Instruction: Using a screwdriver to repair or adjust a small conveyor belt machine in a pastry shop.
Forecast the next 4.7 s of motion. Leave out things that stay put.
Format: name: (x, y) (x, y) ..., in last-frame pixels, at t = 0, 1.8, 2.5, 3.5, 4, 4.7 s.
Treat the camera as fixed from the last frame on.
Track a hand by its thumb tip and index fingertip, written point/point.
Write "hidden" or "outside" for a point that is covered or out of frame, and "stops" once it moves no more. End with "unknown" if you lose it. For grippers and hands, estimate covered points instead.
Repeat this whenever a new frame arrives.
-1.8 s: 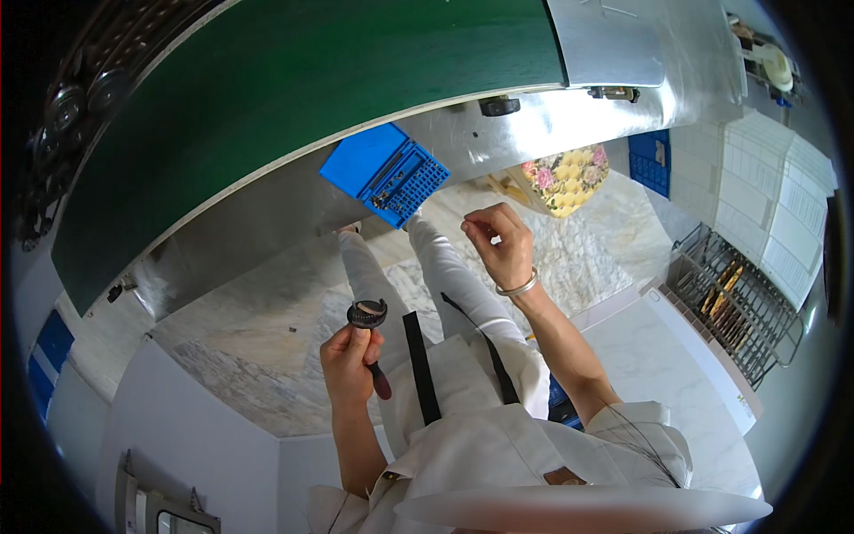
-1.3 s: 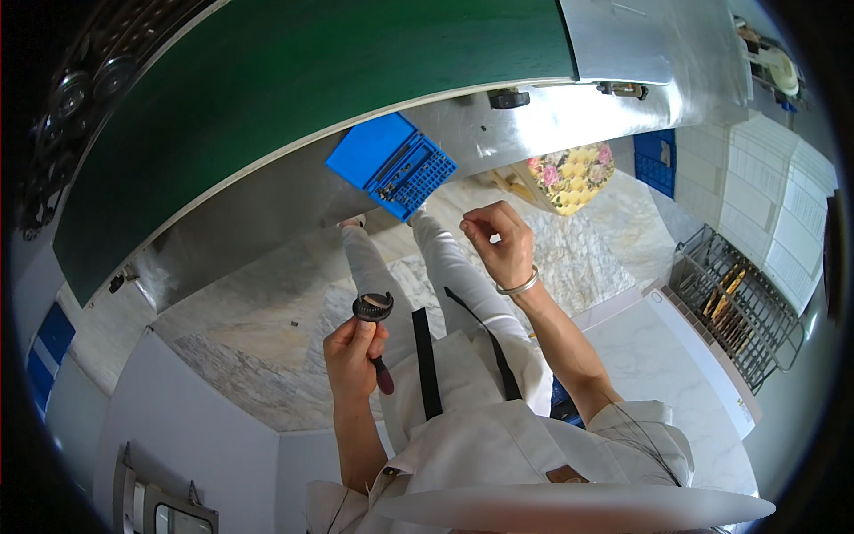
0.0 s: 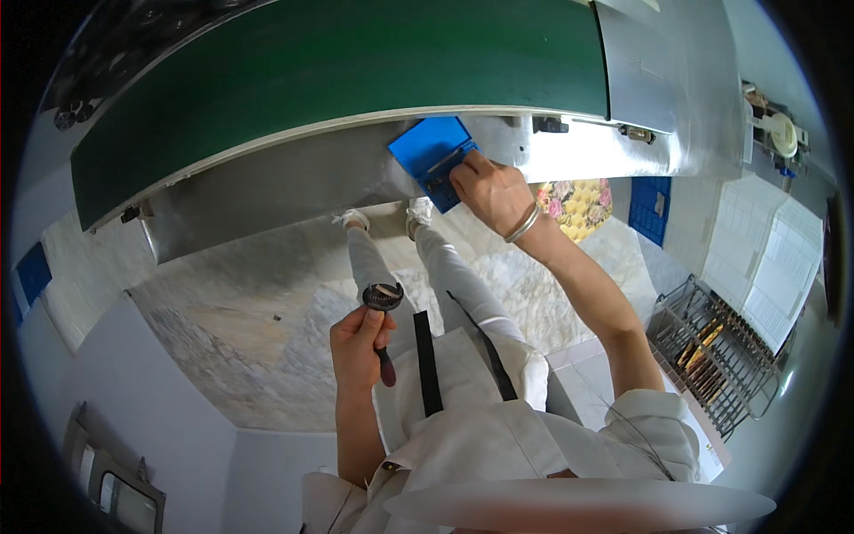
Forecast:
black type-wheel holder with pink handle: (380, 330) (409, 328) (430, 344) (421, 347) (424, 346) (432, 353)
left hand: (374, 306)/(386, 314) (399, 287)/(420, 290) (427, 303)/(442, 299) (420, 300)/(434, 303) (421, 304)/(436, 305) (433, 311)/(447, 310)
right hand: (465, 183)/(467, 181) (493, 282)/(486, 271) (515, 349)/(516, 324) (490, 355)/(497, 335) (485, 379)/(499, 358) (500, 369)/(508, 347)

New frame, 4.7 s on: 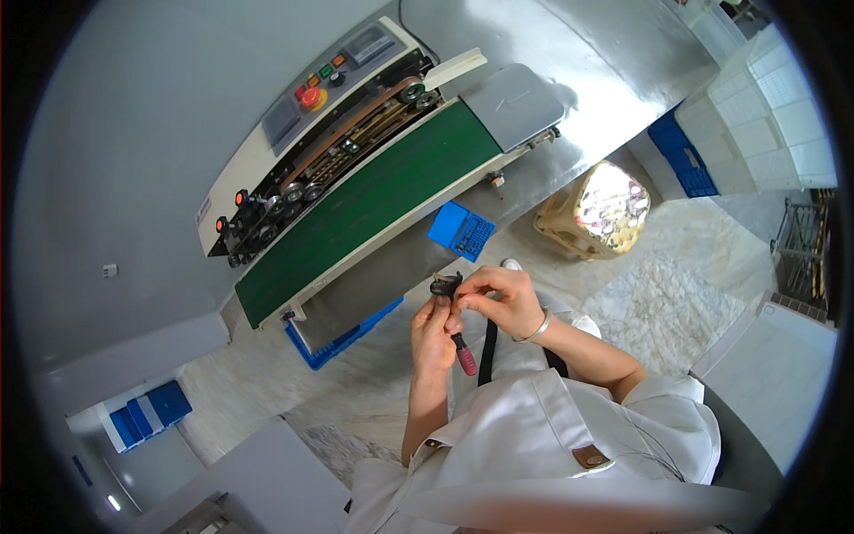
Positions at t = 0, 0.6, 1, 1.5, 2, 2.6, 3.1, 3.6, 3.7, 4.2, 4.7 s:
black type-wheel holder with pink handle: (452, 322) (455, 324) (460, 329) (464, 339) stops
left hand: (441, 296)/(452, 296) (444, 299)/(453, 300) (447, 304)/(456, 307) (455, 310)/(466, 310) (461, 314)/(471, 318) (467, 314)/(478, 321) (469, 314)/(480, 320) (470, 313)/(480, 316) (469, 313)/(479, 316) (462, 311)/(474, 309) (458, 309)/(472, 307)
right hand: (463, 303)/(465, 292) (490, 276)/(477, 277) (494, 283)/(479, 286) (464, 300)/(456, 292) (457, 306)/(455, 302) (483, 304)/(479, 300) (484, 304)/(482, 300) (486, 306)/(484, 301) (486, 307)/(483, 300) (480, 289)/(475, 282) (483, 297)/(467, 294)

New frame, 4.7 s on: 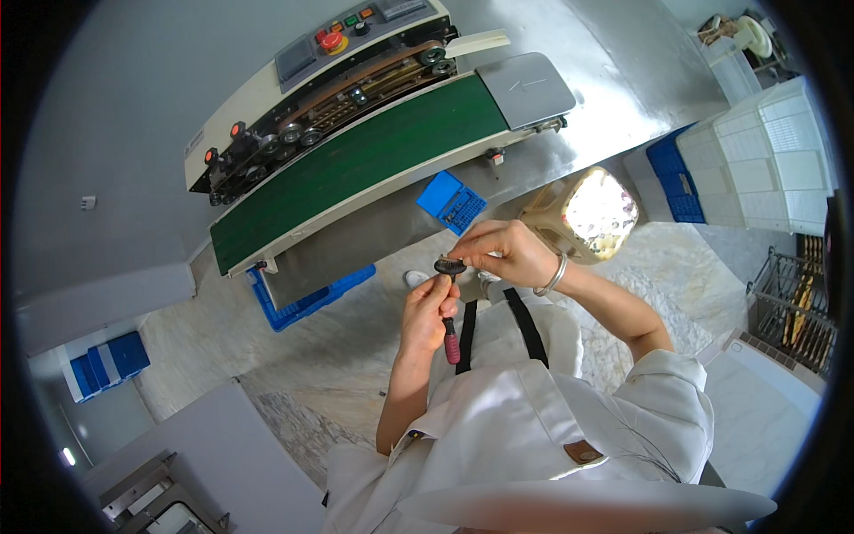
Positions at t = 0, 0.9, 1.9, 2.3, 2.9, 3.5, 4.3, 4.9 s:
black type-wheel holder with pink handle: (448, 308) (447, 311) (444, 310) (440, 305) (440, 297) stops
left hand: (442, 275)/(456, 275) (436, 277)/(449, 277) (432, 276)/(447, 275) (427, 272)/(443, 268) (427, 264)/(443, 260) (424, 259)/(440, 254) stops
right hand: (473, 262)/(457, 256) (464, 274)/(453, 264) (468, 262)/(457, 251) (488, 243)/(477, 222) (483, 250)/(472, 224) (512, 235)/(503, 218) (514, 241)/(505, 228) (516, 239)/(506, 226)

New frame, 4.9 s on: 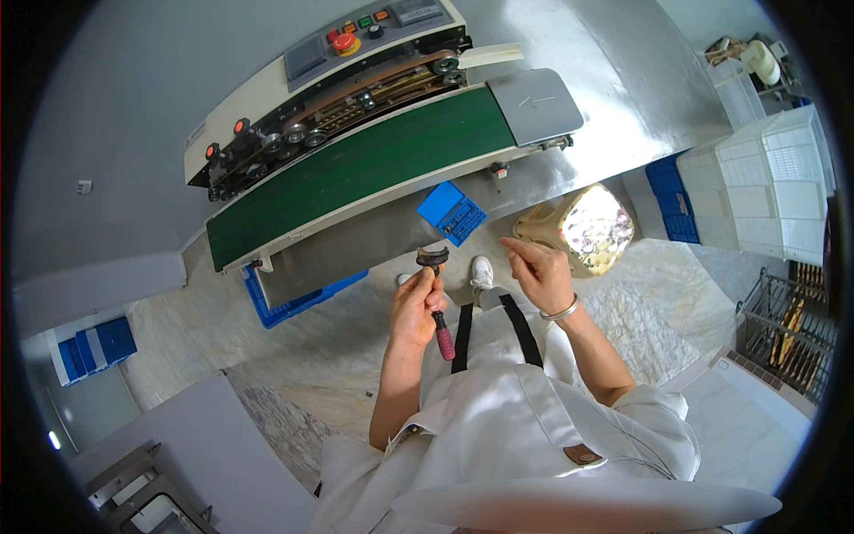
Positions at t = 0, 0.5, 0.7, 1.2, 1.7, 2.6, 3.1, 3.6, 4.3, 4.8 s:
left hand: (425, 269)/(441, 265) (423, 269)/(439, 265) (429, 271)/(442, 269) (437, 276)/(448, 280) (437, 275)/(449, 280) (435, 274)/(448, 284) stops
right hand: (516, 257)/(508, 243) (510, 259)/(502, 245) (487, 267)/(481, 255) (462, 278)/(455, 260) (464, 277)/(462, 256) (461, 280)/(455, 262) (457, 282)/(448, 264) (457, 281)/(449, 263) (458, 281)/(456, 264) (456, 281)/(457, 260)

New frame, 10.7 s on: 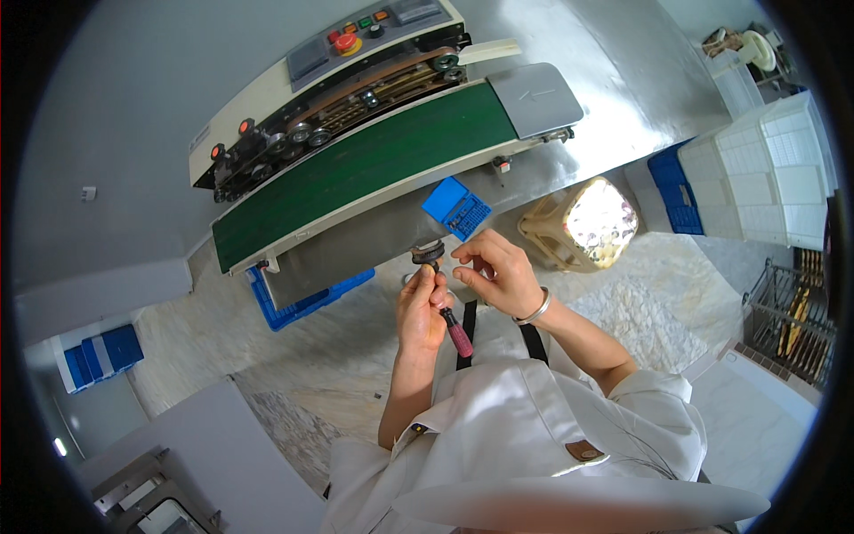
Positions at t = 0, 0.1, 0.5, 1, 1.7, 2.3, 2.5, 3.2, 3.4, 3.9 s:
black type-wheel holder with pink handle: (442, 299) (441, 299) (440, 298) (439, 299) (451, 306) (456, 309) (457, 310) (457, 306) (457, 306) (458, 299)
right hand: (464, 272)/(463, 256) (464, 272)/(463, 256) (461, 273)/(463, 256) (459, 277)/(460, 260) (450, 277)/(440, 248) (458, 275)/(445, 256) (458, 276)/(445, 258) (455, 269)/(447, 245) stops

